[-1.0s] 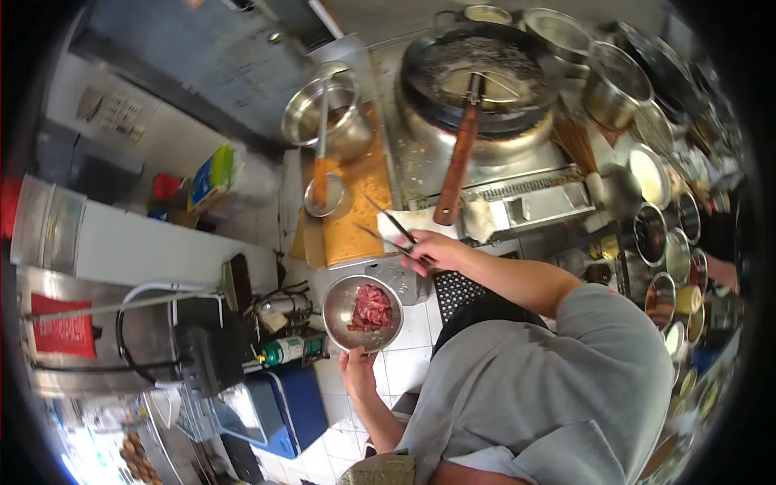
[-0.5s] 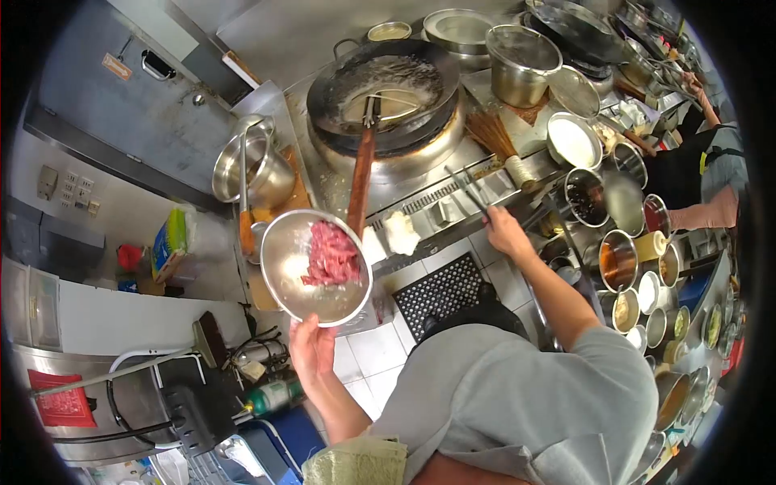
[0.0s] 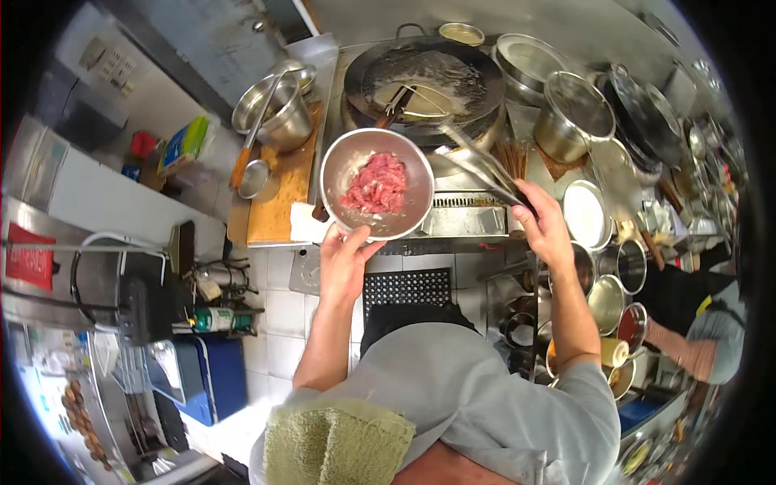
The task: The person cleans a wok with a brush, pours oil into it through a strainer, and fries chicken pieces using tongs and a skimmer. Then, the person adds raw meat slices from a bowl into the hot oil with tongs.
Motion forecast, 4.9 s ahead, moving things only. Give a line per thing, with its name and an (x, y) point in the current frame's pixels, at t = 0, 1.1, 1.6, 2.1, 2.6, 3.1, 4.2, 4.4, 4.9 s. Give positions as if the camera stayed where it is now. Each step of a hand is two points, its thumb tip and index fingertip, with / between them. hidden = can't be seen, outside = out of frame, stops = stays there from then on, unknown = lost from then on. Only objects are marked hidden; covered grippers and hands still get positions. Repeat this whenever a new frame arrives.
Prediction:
steel bowl of raw meat: (377, 184) (341, 136) (337, 136) (372, 116) (368, 119) (361, 119) (377, 125) (380, 124) (387, 136)
metal tongs: (485, 167) (419, 31) outside (418, 83) (425, 81) (422, 36) (427, 105) (436, 64) (475, 67)
raw meat slice: hidden (377, 47) (390, 55) (390, 55) (390, 55) hidden hidden hidden hidden
raw meat slice: hidden hidden hidden hidden hidden hidden (389, 125) (384, 83) (449, 78)
left hand: (363, 228)/(357, 227) (331, 173)/(326, 174) (331, 176)/(326, 173) (361, 155)/(358, 152) (359, 158)/(355, 156) (353, 157)/(349, 159) (364, 166)/(362, 162) (367, 162)/(365, 159) (368, 172)/(364, 170)
right hand: (514, 207)/(516, 179) (449, 31)/(453, 27) (462, 7)/(469, 4) (459, 79)/(459, 69) (461, 86)/(458, 72) (473, 30)/(470, 20) (470, 98)/(466, 88) (488, 65)/(484, 54) (497, 64)/(501, 61)

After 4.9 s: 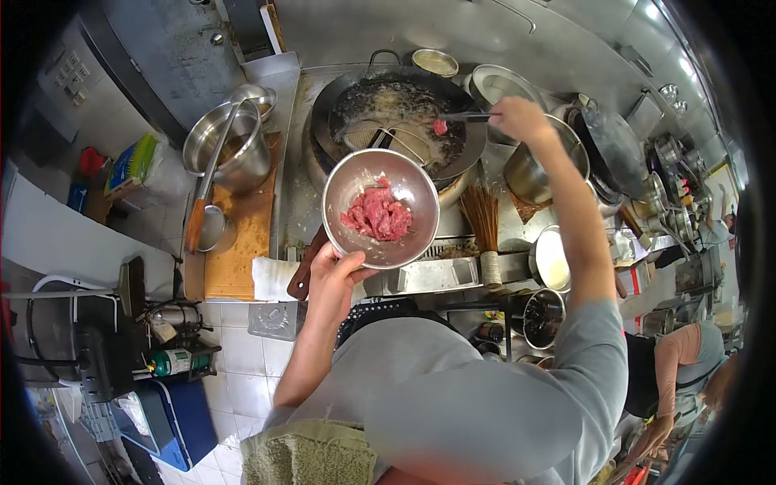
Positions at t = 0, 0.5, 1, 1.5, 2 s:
steel bowl of raw meat: (381, 209) (363, 203) (363, 199) (336, 218) (332, 199)
metal tongs: (469, 116) (442, 162) (468, 71) (441, 78) (382, 177)
left hand: (359, 253)/(354, 249) (347, 249)/(341, 250) (345, 244)/(344, 235) (323, 267)/(322, 253) (322, 249)/(318, 245)
right hand: (495, 117)/(499, 112) (487, 166)/(479, 149) (515, 82)/(510, 67) (456, 85)/(465, 85) (433, 175)/(425, 156)

